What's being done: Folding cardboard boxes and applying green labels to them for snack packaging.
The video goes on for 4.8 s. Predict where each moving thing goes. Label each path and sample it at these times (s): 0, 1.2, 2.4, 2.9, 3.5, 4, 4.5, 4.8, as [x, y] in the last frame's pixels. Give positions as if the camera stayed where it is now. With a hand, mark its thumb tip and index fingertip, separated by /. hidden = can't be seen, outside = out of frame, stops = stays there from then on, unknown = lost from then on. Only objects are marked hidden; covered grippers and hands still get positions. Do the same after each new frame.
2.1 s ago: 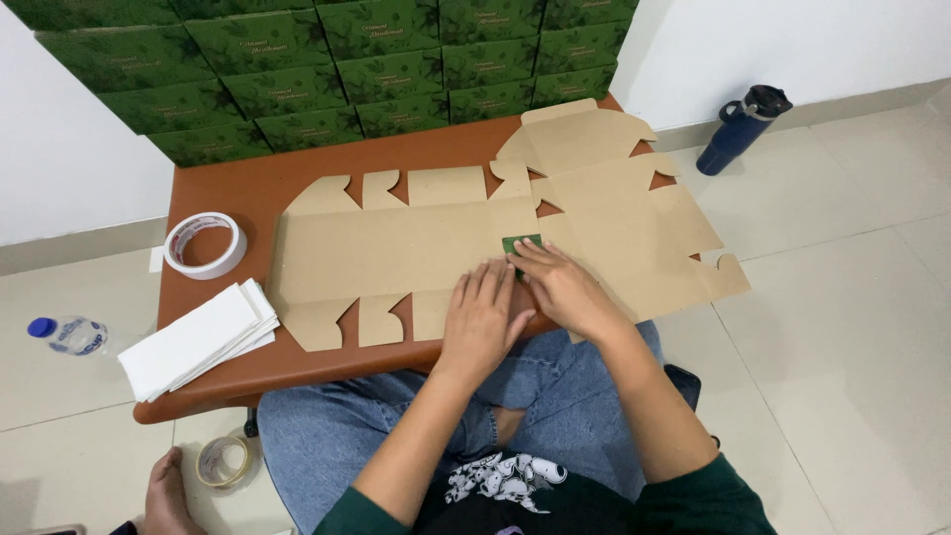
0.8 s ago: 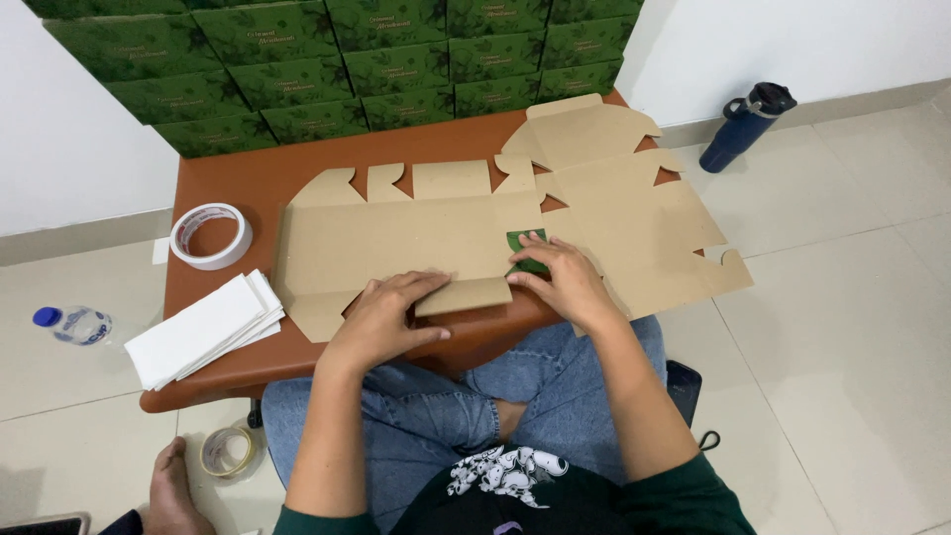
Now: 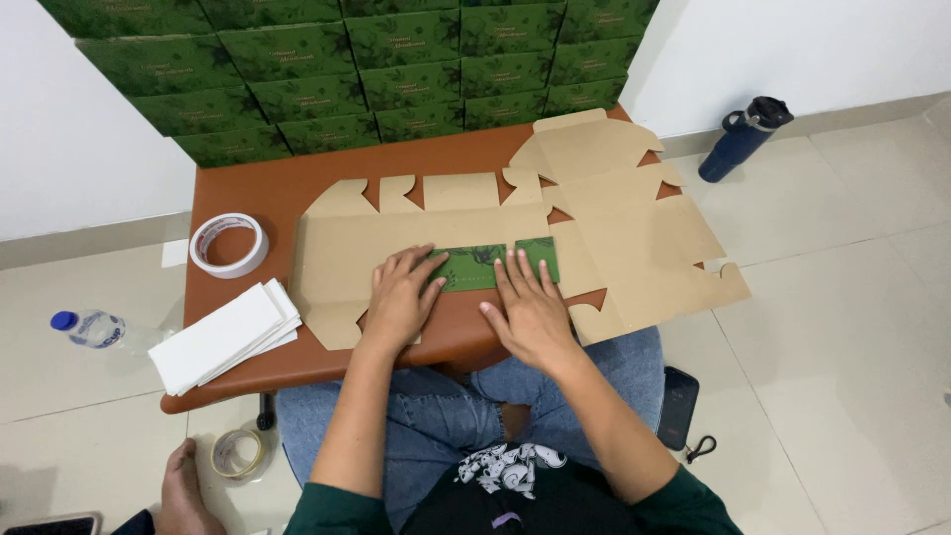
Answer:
left hand: [441, 281]/[449, 259] [353, 288]/[349, 261] [381, 287]/[384, 273] [383, 288]/[384, 270] [368, 273]/[365, 236] [422, 279]/[378, 246] [421, 271]/[347, 231] [402, 254]/[350, 231]
right hand: [482, 305]/[497, 266] [416, 292]/[420, 276] [401, 319]/[387, 282] [542, 274]/[525, 249] [485, 316]/[465, 274] [457, 312]/[435, 266] [458, 312]/[442, 278] [459, 313]/[442, 278]

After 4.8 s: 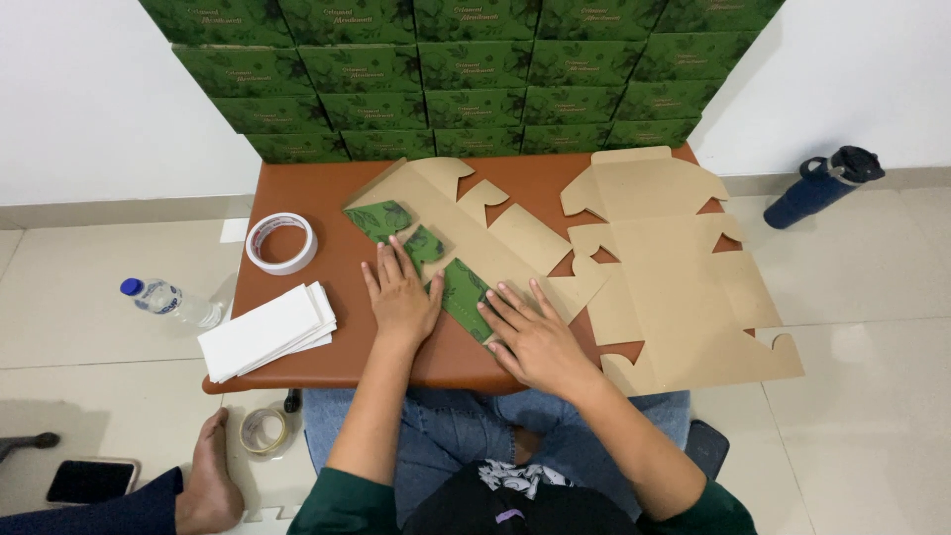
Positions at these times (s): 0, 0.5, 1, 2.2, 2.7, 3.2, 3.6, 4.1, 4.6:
brown and green die-cut cardboard box blank: [470, 259] [465, 252] [453, 248] [451, 273] stops
left hand: [441, 272]/[395, 242] [420, 224]/[378, 210] [399, 207]/[356, 196] [458, 312]/[445, 272] stops
right hand: [489, 344]/[477, 306] [492, 342]/[477, 303] [486, 339]/[471, 302] [550, 339]/[577, 296] [521, 367]/[514, 332] [532, 362]/[519, 332] [536, 362]/[508, 323] [533, 360]/[533, 307] [533, 361]/[522, 309]

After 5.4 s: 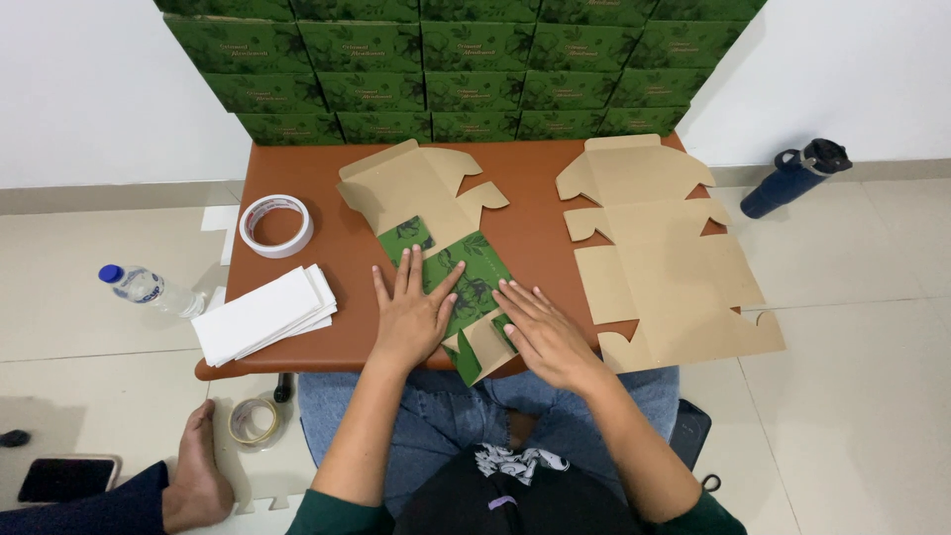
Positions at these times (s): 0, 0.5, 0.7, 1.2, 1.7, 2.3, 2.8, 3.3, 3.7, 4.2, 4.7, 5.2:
brown and green die-cut cardboard box blank: [449, 259] [449, 257] [449, 257] [445, 266] [444, 280] stops
left hand: [454, 296]/[463, 267] [453, 293]/[464, 267] [455, 293]/[464, 267] [455, 303]/[464, 277] [456, 319]/[465, 289] [463, 282]/[445, 244] stops
right hand: [512, 325]/[491, 296] [492, 303]/[483, 267] [479, 280]/[471, 247] [468, 270]/[475, 230] [475, 294]/[471, 261] [471, 275]/[465, 241] [461, 258]/[462, 223] [456, 258]/[450, 218] [452, 237]/[440, 211] [423, 200]/[421, 174] [410, 201]/[421, 163] [406, 198]/[419, 160]

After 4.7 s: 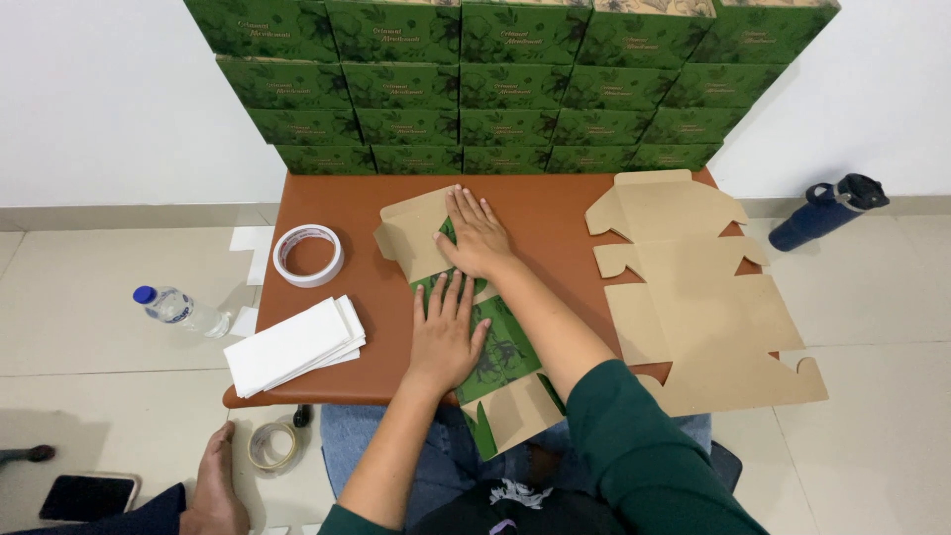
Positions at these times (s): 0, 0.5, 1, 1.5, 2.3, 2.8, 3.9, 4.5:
brown and green die-cut cardboard box blank: [473, 312] [473, 313] [474, 313] [479, 307] [483, 282] [487, 288] stops
left hand: [489, 318]/[471, 280] [489, 319]/[471, 280] [488, 317]/[468, 275] [427, 292]/[444, 272] [465, 329]/[461, 323] [526, 322]/[525, 288] [530, 315]/[535, 310] [528, 318]/[533, 313]
right hand: [437, 235]/[449, 197] [433, 232]/[447, 193] [554, 319]/[545, 283] [580, 396]/[596, 400] [609, 254]/[614, 242] [623, 369]/[622, 339] [611, 342]/[608, 340] [606, 337]/[604, 335]

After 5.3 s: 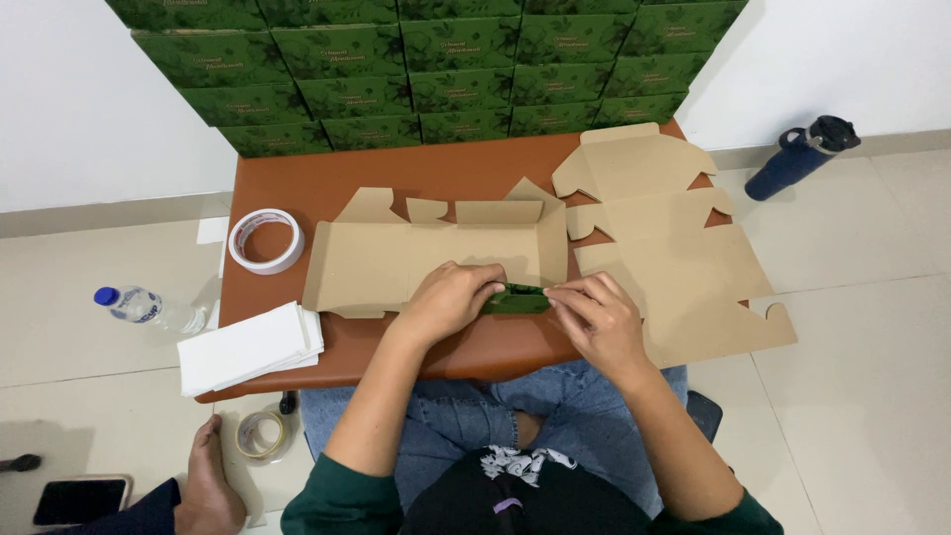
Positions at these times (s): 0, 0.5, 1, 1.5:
brown and green die-cut cardboard box blank: [443, 262] [444, 262] [455, 245] [454, 251]
left hand: [495, 288]/[507, 275] [497, 288]/[510, 284] [504, 294]/[504, 300] [483, 316]/[489, 328]
right hand: [558, 298]/[550, 296] [552, 300]/[538, 289] [546, 308]/[531, 297] [580, 294]/[561, 275]

